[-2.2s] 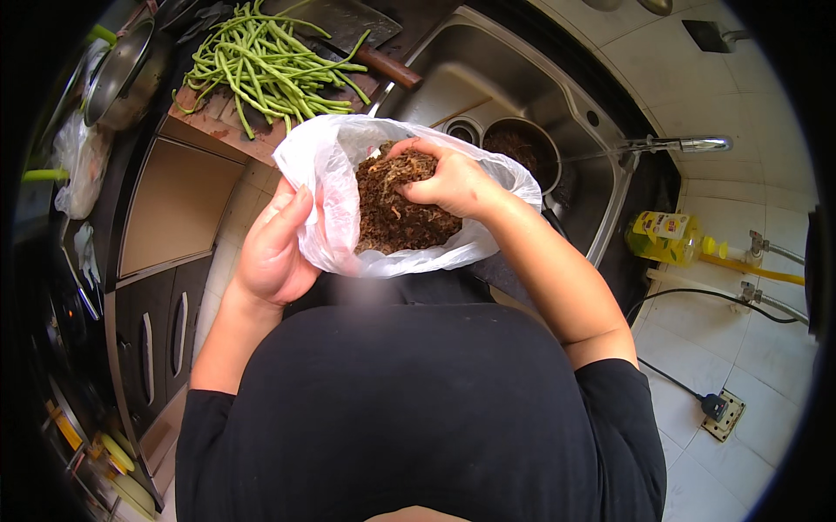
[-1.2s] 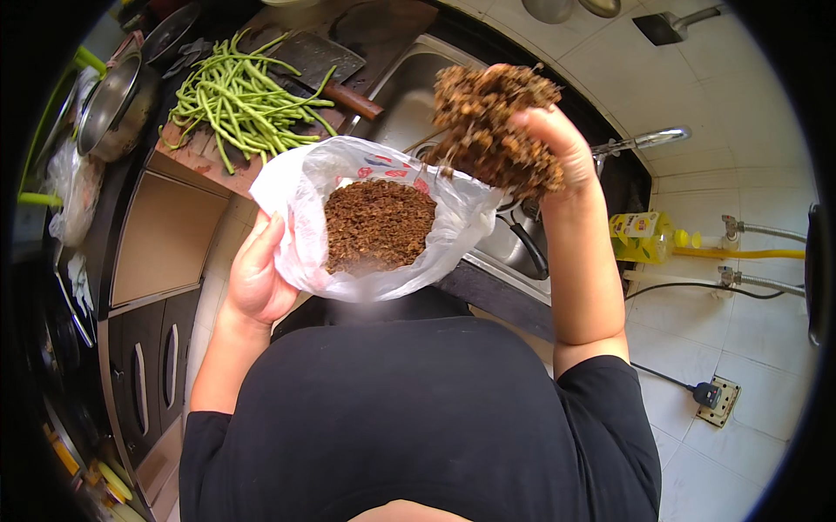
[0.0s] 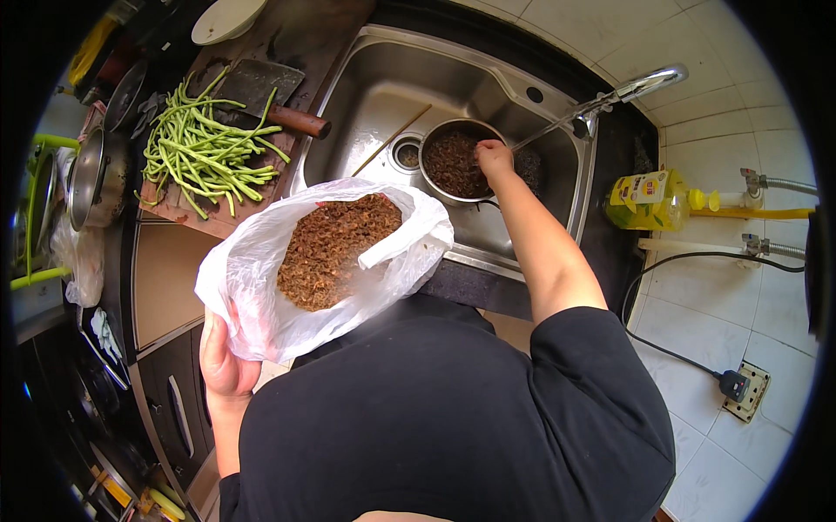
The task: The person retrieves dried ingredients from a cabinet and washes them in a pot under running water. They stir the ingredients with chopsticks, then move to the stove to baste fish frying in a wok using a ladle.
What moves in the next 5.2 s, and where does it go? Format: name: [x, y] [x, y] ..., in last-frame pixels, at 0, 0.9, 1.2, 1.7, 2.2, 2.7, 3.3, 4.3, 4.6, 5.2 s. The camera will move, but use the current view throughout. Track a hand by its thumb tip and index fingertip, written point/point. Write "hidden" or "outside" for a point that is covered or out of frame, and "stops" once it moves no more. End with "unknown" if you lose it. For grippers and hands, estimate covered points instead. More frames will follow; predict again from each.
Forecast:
white plastic bag of dried vegetables: [324, 265] [320, 269] [321, 268] [321, 267] [317, 269] [307, 269] [315, 261] [242, 378] [258, 372] [254, 372]
left hand: [214, 314]/[227, 274] [253, 370]/[227, 290] [232, 343]/[224, 284] [231, 336]/[228, 279] [237, 328]/[242, 269] [263, 350]/[239, 259] [232, 323]/[211, 273] [191, 467]/[168, 430] [205, 460]/[182, 419] [212, 432]/[192, 393]
right hand: [473, 144]/[478, 140] [455, 183]/[453, 161] [481, 134]/[481, 144] [494, 131]/[485, 138] [498, 139]/[493, 136] [494, 149]/[496, 143] [481, 134]/[477, 135] [509, 120]/[491, 118] [509, 129]/[505, 129] [536, 150]/[542, 146]

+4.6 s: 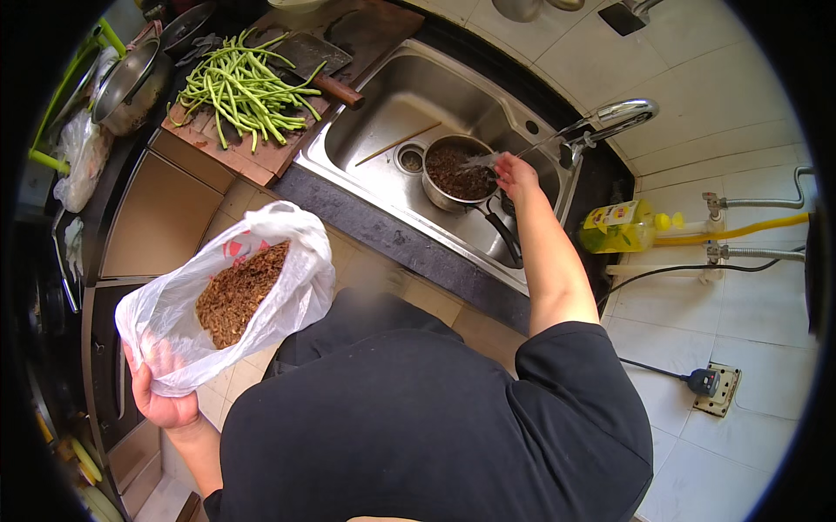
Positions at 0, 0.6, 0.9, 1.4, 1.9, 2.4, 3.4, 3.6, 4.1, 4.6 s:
white plastic bag of dried vegetables: [229, 298] [227, 291] [241, 289] [244, 291] [249, 289] [260, 281] [234, 308] [231, 341] [213, 316] [206, 323]
chrome gooseneck faucet: [619, 117] [619, 117] [619, 117] [619, 117] [619, 117] [627, 102] [615, 113] stops
left hand: [140, 374]/[131, 322] [160, 338]/[154, 293] [169, 339]/[162, 294] [182, 339]/[172, 296] [184, 338]/[177, 295] [195, 326]/[191, 282] [131, 306]/[127, 293] [190, 356]/[164, 327] [170, 326]/[165, 291] [195, 320]/[183, 280]
right hand: [504, 153]/[500, 153] [524, 176]/[529, 174] [498, 195]/[505, 185] [472, 209]/[477, 206] [521, 185]/[526, 180] [596, 110]/[607, 107] [243, 220]/[249, 252] [233, 217]/[239, 253] [198, 228]/[204, 234] [187, 321]/[175, 303]

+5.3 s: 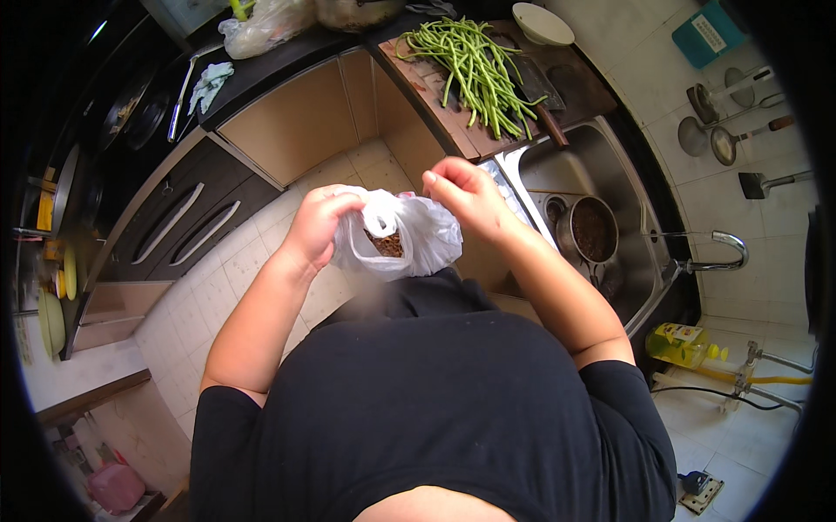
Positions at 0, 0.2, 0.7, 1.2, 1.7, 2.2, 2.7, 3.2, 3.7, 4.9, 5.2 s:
white plastic bag of dried vegetables: [396, 235] [395, 239] [419, 229] [426, 227] [451, 232] [381, 241] [285, 282] [224, 284] [198, 289] [265, 210] [286, 188]
tan cabinet door: [290, 121] [290, 121] [290, 121] [290, 121] [290, 121] [290, 121] [290, 121] [290, 121] [309, 123] [354, 148] [359, 146]
left hand: [361, 199]/[369, 201] [388, 207]/[396, 211] [325, 215]/[310, 225] [340, 184]/[337, 210] [392, 235]/[394, 215] [345, 252]/[339, 237] [267, 288]/[262, 290] [216, 302]/[217, 302] [189, 308]/[191, 311] [249, 217]/[249, 217] [271, 186]/[270, 186]
right hand: [423, 181]/[425, 191] [392, 238]/[417, 234] [521, 222]/[537, 248] [492, 211]/[498, 245] [502, 237]/[484, 244] [513, 254]/[501, 255] [393, 196]/[387, 204] [283, 154]/[273, 166] [264, 107]/[246, 117] [347, 148]/[355, 166] [351, 145]/[362, 166]

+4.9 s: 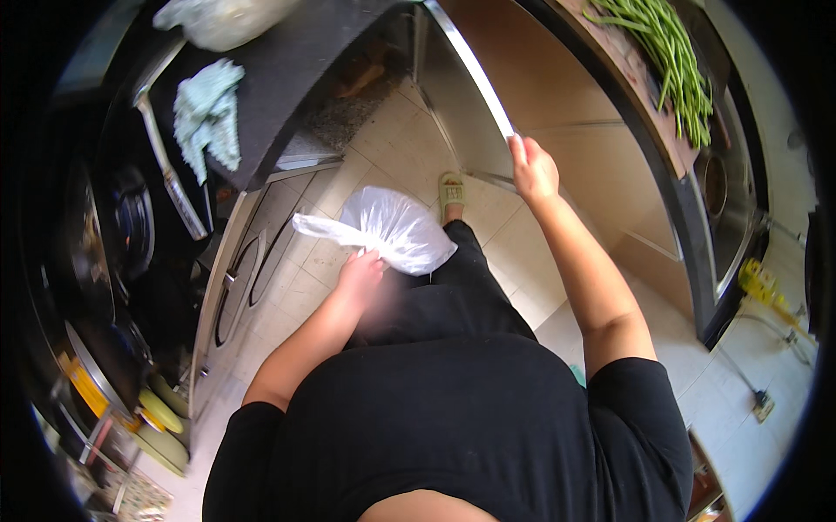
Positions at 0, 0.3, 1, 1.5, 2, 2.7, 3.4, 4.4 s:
white plastic bag of dried vegetables: [392, 231] [386, 180] hidden hidden hidden hidden hidden hidden
tan cabinet door: [464, 104] [473, 101] [465, 95] [374, 108] [366, 96] stops
left hand: [377, 250]/[373, 248] [364, 186]/[364, 187] [363, 219]/[363, 218] [332, 260]/[334, 257] [356, 237]/[360, 233] [590, 210]/[588, 206] [683, 169]/[678, 161] [690, 168]/[689, 167]
right hand: [511, 137]/[518, 154] [517, 133]/[529, 153] [510, 140]/[519, 156] [415, 191]/[421, 196] [525, 239]/[524, 239] [649, 271]/[640, 270] [748, 238]/[744, 234] [687, 180]/[687, 169]

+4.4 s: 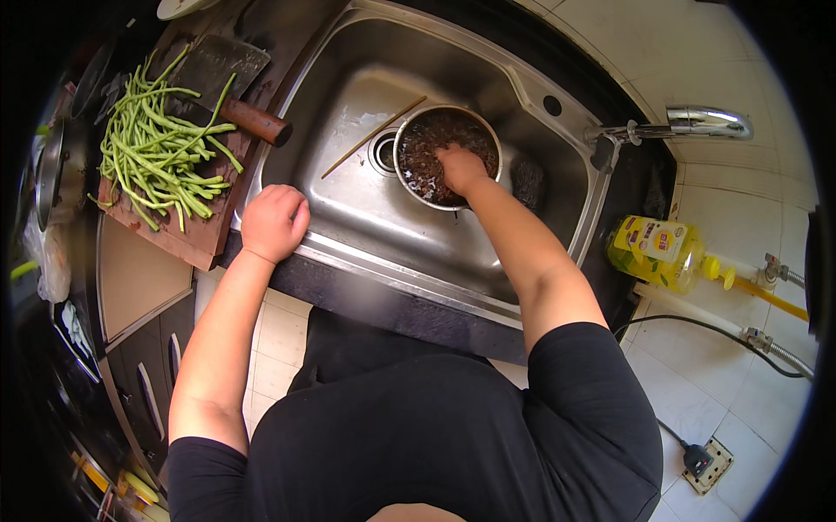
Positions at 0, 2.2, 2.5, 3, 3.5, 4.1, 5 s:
right hand: [445, 173]/[440, 157] [448, 180]/[447, 173] [456, 172]/[450, 160] [449, 166]/[453, 168] [440, 155]/[444, 156] [431, 145]/[443, 139] [437, 145]/[430, 159]

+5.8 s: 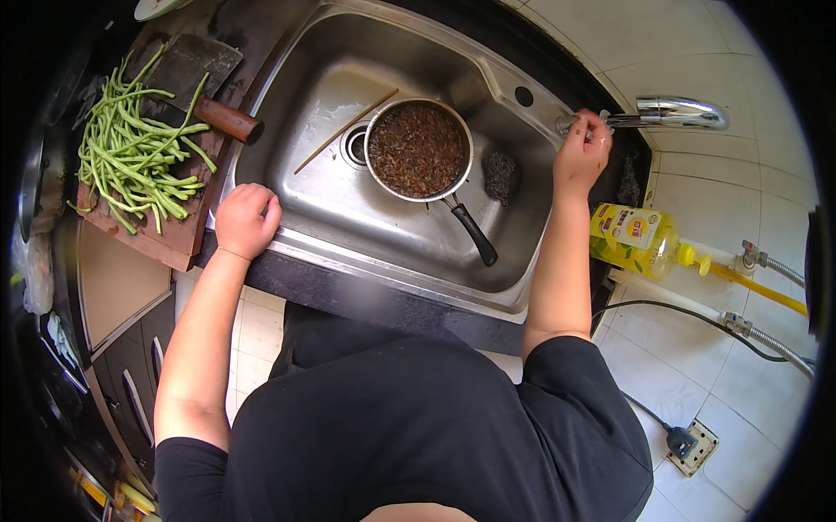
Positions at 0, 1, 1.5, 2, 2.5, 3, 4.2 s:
steel saucepan with black handle: [418, 150] [418, 150] [418, 150] [419, 148] [420, 143] [374, 18] [314, 0]
left hand: [273, 199]/[269, 200] [274, 199]/[271, 201] [273, 198]/[270, 199] [275, 199]/[272, 201] [281, 200]/[275, 204] [292, 204]/[286, 206] [293, 227]/[287, 227]
right hand: [580, 117]/[580, 118] [449, 127]/[448, 139] [553, 114]/[545, 114] [448, 209]/[462, 210] [458, 212]/[466, 215] [419, 99]/[434, 120] [327, 158]/[329, 156]

